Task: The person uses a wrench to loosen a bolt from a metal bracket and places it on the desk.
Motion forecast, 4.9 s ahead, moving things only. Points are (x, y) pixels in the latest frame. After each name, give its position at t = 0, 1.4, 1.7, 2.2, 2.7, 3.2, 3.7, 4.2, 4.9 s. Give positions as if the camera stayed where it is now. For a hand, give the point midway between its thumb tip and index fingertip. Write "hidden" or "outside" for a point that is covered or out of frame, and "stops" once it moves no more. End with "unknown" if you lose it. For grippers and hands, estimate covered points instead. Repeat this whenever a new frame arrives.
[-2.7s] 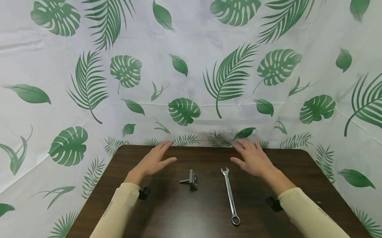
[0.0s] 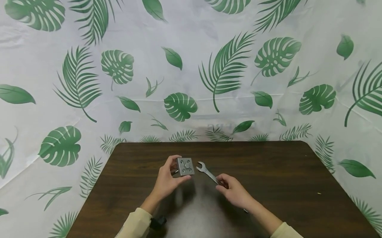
square metal bracket with bolt: (186, 167) (191, 165) (191, 166) (191, 167) (193, 169) (190, 166) (188, 162) (189, 162) (190, 165)
silver combination wrench: (221, 185) (215, 185) (218, 174) (216, 156) (213, 149) (223, 165) (212, 189) (208, 188) (218, 172)
right hand: (217, 185) (208, 182) (211, 173) (212, 158) (212, 153) (218, 164) (206, 186) (203, 188) (211, 171)

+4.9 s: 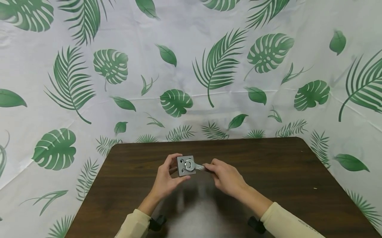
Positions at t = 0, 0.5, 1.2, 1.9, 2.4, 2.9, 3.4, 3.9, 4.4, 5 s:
silver combination wrench: (215, 171) (214, 159) (210, 147) (221, 171) (209, 189) (206, 187) (216, 170) (215, 154) (211, 146) (223, 153)
right hand: (208, 170) (211, 160) (207, 151) (215, 170) (204, 185) (202, 182) (209, 170) (212, 157) (208, 150) (220, 154)

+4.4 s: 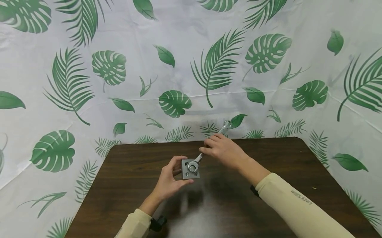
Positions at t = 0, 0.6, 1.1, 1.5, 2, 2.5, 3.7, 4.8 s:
square metal bracket with bolt: (190, 169) (188, 166) (187, 163) (187, 162) (186, 161) (185, 163) (191, 168) (186, 162)
silver combination wrench: (209, 146) (221, 154) (214, 185) (206, 190) (208, 185) (214, 170) (206, 140) (207, 186)
left hand: (192, 170) (190, 167) (189, 164) (189, 163) (188, 162) (188, 164) (193, 168) (187, 162)
right hand: (207, 150) (218, 155) (208, 181) (201, 184) (203, 181) (207, 168) (204, 144) (203, 182)

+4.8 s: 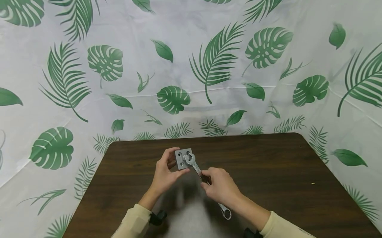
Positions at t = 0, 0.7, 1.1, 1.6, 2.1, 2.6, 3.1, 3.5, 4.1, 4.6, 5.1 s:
silver combination wrench: (207, 183) (202, 186) (209, 181) (212, 167) (211, 150) (206, 137) (212, 131) (222, 160) (204, 186) (199, 190) (191, 195)
right hand: (202, 178) (199, 181) (204, 177) (208, 165) (207, 152) (202, 142) (207, 136) (215, 158) (200, 181) (195, 183) (187, 185)

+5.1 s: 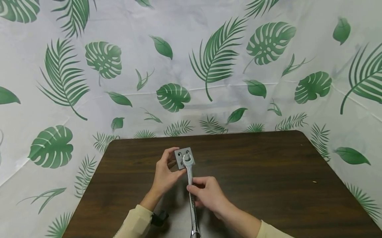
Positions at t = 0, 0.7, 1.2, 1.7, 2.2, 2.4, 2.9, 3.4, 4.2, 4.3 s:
silver combination wrench: (191, 194) (183, 196) (201, 181) (210, 170) (210, 151) (209, 145) (203, 135) (200, 129) (214, 176) (213, 180)
right hand: (187, 185) (182, 184) (193, 176) (203, 168) (206, 151) (205, 146) (200, 138) (197, 133) (207, 171) (206, 175)

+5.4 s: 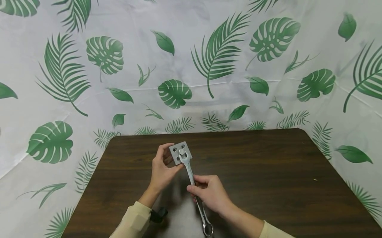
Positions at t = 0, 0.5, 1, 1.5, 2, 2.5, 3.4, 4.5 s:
square metal bracket with bolt: (180, 153) (183, 153) (182, 153) (180, 153) (183, 155) (186, 159) (189, 162) (184, 155)
silver combination wrench: (195, 190) (183, 194) (192, 186) (204, 177) (213, 159) (214, 146) (205, 131) (211, 182)
left hand: (181, 154) (184, 155) (183, 154) (182, 154) (184, 157) (187, 159) (190, 163) (186, 156)
right hand: (189, 182) (184, 183) (189, 179) (198, 172) (206, 158) (212, 147) (203, 135) (205, 179)

